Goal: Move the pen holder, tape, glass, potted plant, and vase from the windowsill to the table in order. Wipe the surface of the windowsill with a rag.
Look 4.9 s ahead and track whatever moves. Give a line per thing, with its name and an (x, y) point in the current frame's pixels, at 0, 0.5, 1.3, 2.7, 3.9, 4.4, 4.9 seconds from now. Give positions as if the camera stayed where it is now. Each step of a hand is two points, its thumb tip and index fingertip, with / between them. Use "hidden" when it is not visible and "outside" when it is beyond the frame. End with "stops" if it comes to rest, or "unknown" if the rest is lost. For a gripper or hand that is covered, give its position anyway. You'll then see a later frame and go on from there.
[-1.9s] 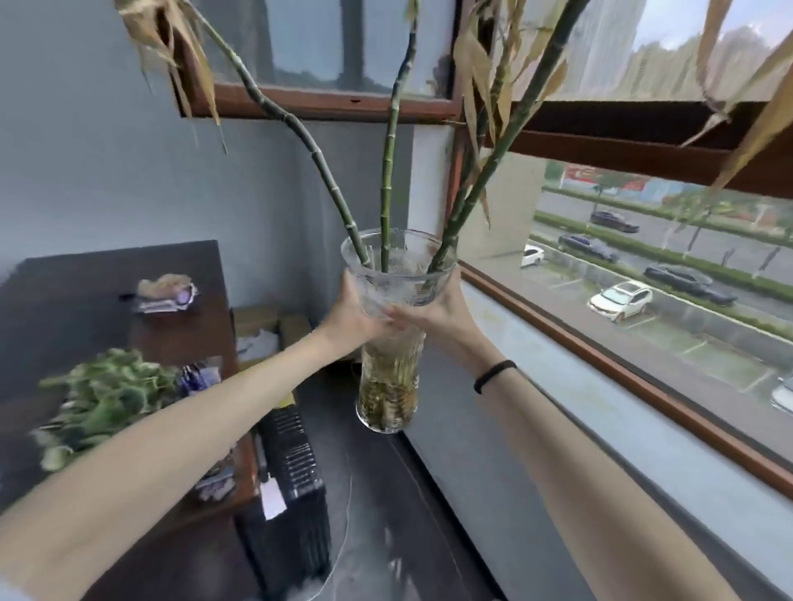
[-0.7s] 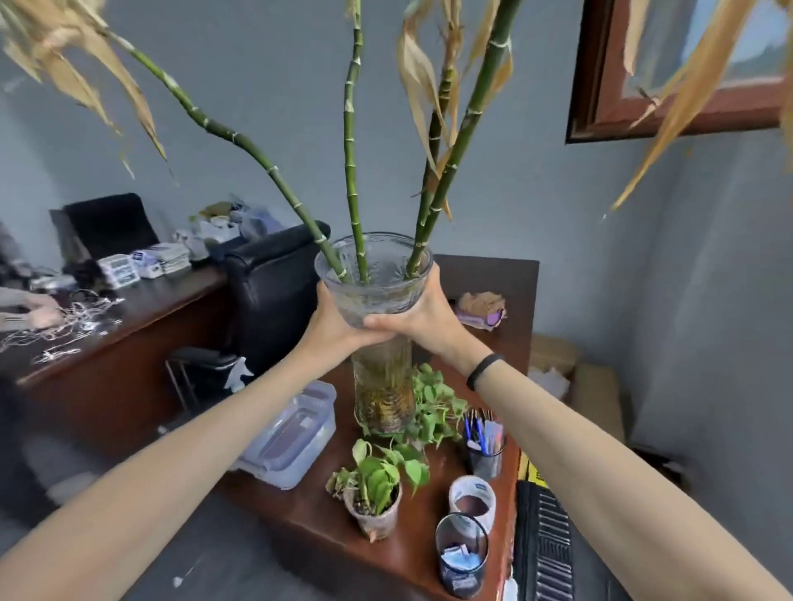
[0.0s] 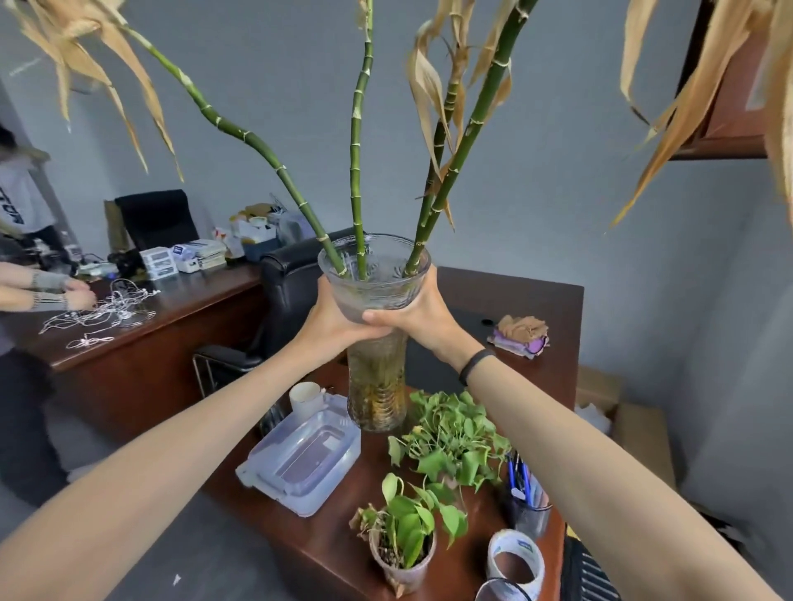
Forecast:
glass vase with bamboo stalks: (375, 335) (363, 312) (373, 341) (376, 347) (377, 353) (377, 353) hidden
left hand: (397, 323)/(364, 266) (373, 306)/(364, 264) (379, 347)/(371, 315) (380, 354)/(368, 316) (372, 377)/(376, 374) (533, 564)/(555, 558) outside
right hand: (364, 317)/(404, 262) (352, 303)/(392, 267) (367, 348)/(395, 317) (368, 351)/(400, 325) (401, 387)/(407, 384) outside outside

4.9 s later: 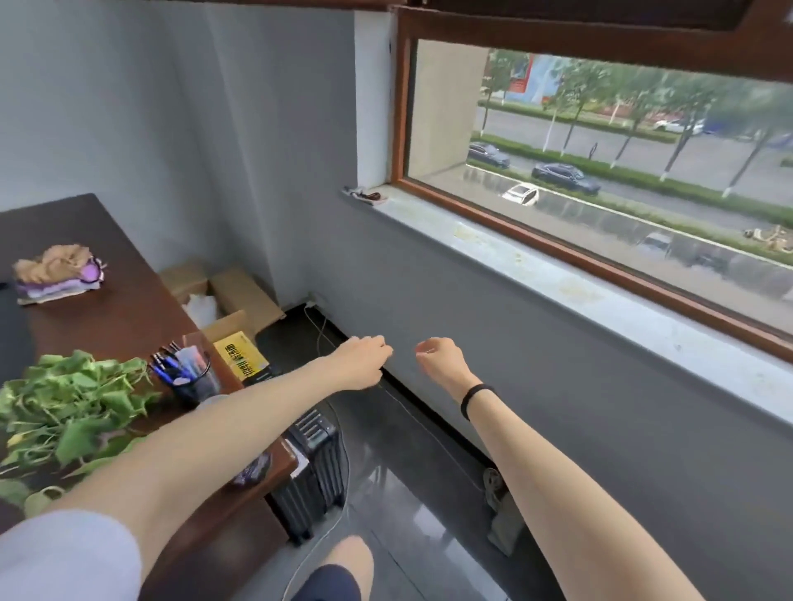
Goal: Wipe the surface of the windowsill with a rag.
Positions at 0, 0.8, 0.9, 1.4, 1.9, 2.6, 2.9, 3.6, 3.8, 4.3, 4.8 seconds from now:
pink rag with dark edge: (364, 196) (364, 196) (364, 196) (364, 196) (375, 199) (386, 189) (380, 197) (392, 183) stops
left hand: (376, 366)/(382, 354) (393, 264)/(395, 256) (393, 257)/(396, 250) (391, 234)/(397, 225) (369, 203)/(378, 193) (381, 182)/(390, 178) (385, 189)/(385, 187) (381, 183)/(384, 181) (389, 186)/(390, 185) stops
right hand: (425, 356)/(418, 357) (419, 273)/(417, 276) (422, 266)/(419, 270) (429, 234)/(422, 233) (403, 207)/(399, 207) (398, 178)/(404, 183) (407, 202)/(397, 199) (378, 221)/(378, 211) stops

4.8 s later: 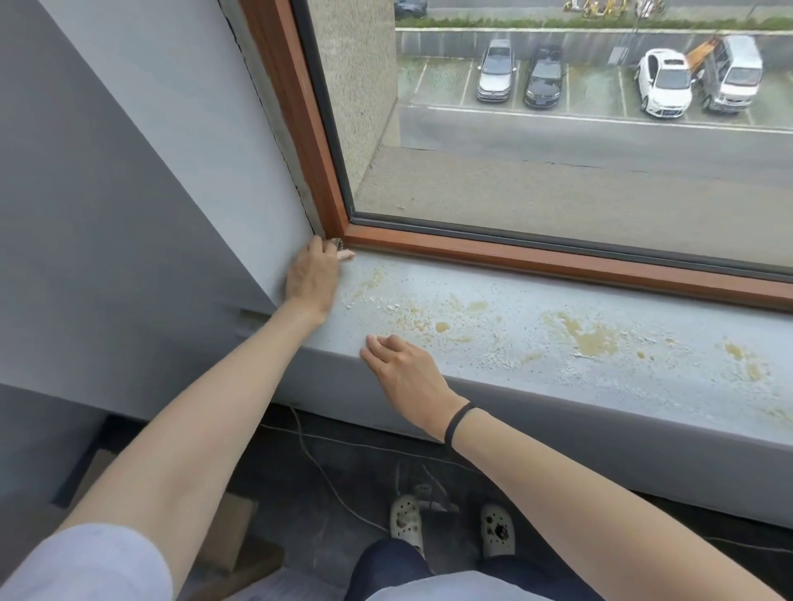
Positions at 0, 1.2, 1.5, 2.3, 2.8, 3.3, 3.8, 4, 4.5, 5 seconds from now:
pink rag with dark edge: (339, 252) (340, 293) (331, 303) (289, 344) (208, 358) (328, 341) (358, 291) (346, 273) (381, 260) (399, 271)
left hand: (326, 254)/(330, 247) (335, 299)/(334, 285) (314, 315)/(320, 294) (281, 351)/(293, 335) (234, 328)/(245, 320) (313, 359)/(326, 342) (340, 299)/(353, 278) (322, 282)/(333, 252) (362, 261)/(383, 248) (389, 281)/(403, 265)
right hand: (385, 376)/(369, 354) (390, 379)/(372, 358) (397, 377)/(379, 367) (399, 376)/(380, 362) (397, 372)/(378, 363) (394, 375)/(376, 361) (397, 371)/(379, 356) (396, 373)/(380, 359) (530, 275)/(521, 255) (527, 276)/(525, 244)

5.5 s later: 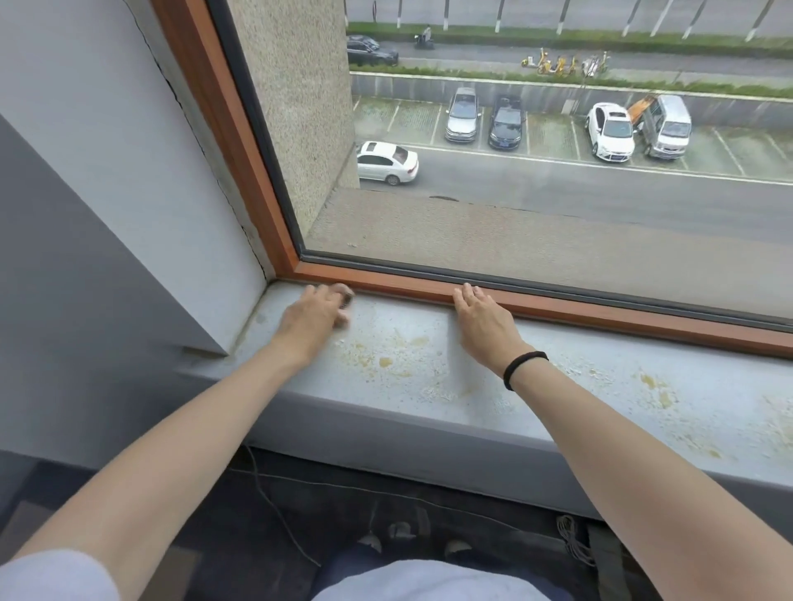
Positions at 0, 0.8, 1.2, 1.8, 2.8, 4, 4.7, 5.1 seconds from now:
pink rag with dark edge: (342, 302) (410, 316) (442, 337) (385, 297) (360, 319) (348, 343) (340, 343) (314, 328)
left hand: (331, 308)/(338, 293) (406, 318)/(416, 301) (422, 333)/(451, 320) (364, 302)/(380, 281) (350, 325)/(352, 311) (324, 353)/(338, 324) (327, 348)/(335, 326) (299, 335)/(308, 312)
right hand: (475, 312)/(460, 278) (476, 314)/(461, 279) (472, 311)/(461, 280) (475, 311)/(462, 282) (472, 316)/(460, 286) (472, 311)/(461, 287) (476, 314)/(461, 286) (479, 318)/(464, 301)

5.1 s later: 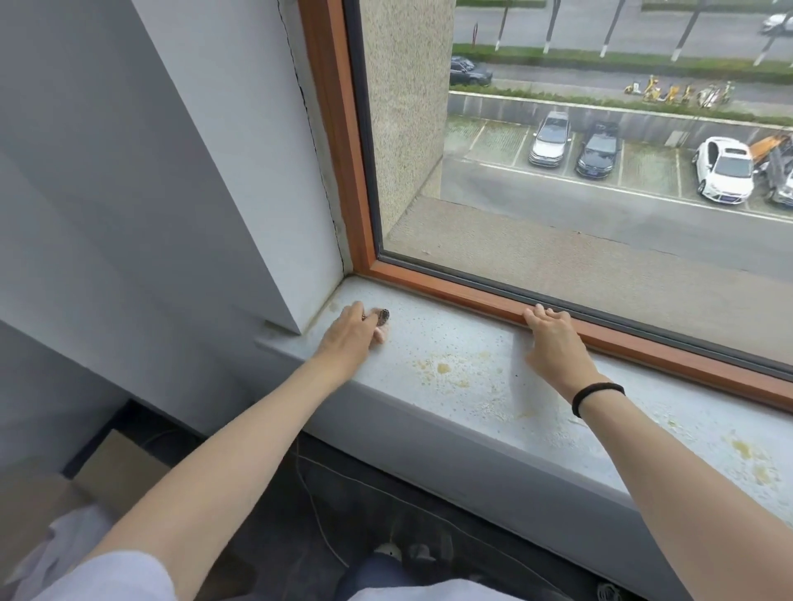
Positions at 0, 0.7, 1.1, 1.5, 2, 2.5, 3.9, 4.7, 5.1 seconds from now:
pink rag with dark edge: (378, 323) (383, 320) (459, 354) (481, 368) (437, 381) (340, 348) (478, 331) (505, 379) (513, 376)
left hand: (363, 327)/(375, 308) (371, 324)/(383, 315) (442, 351)/(453, 334) (458, 374)/(474, 349) (415, 398)/(427, 363) (330, 361)/(338, 343) (462, 327)/(486, 320) (491, 367)/(515, 376) (482, 373)/(511, 357)
right hand: (544, 341)/(530, 322) (542, 335)/(528, 314) (547, 341)/(526, 313) (540, 335)/(528, 309) (544, 337)/(530, 315) (544, 339)/(530, 313) (594, 349)/(569, 308) (607, 370)/(587, 317) (606, 369)/(588, 317)

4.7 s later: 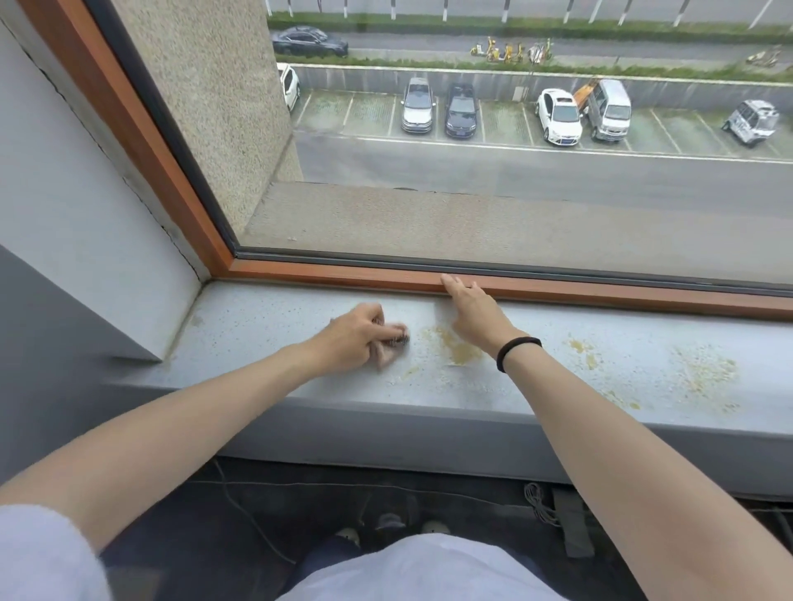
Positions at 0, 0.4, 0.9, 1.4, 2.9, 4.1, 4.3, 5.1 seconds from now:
pink rag with dark edge: (389, 346) (396, 341) (385, 338) (431, 391) (423, 368) (436, 322) (463, 327) (489, 381)
left hand: (373, 339)/(398, 340) (367, 346)/(392, 323) (375, 341)/(393, 329) (408, 392)/(432, 375) (401, 362)/(421, 354) (411, 321)/(435, 311) (445, 329)/(462, 326) (463, 379)/(486, 367)
right hand: (471, 312)/(447, 270) (471, 312)/(449, 270) (484, 319)/(465, 277) (515, 388)/(522, 355) (557, 411)/(542, 419) stops

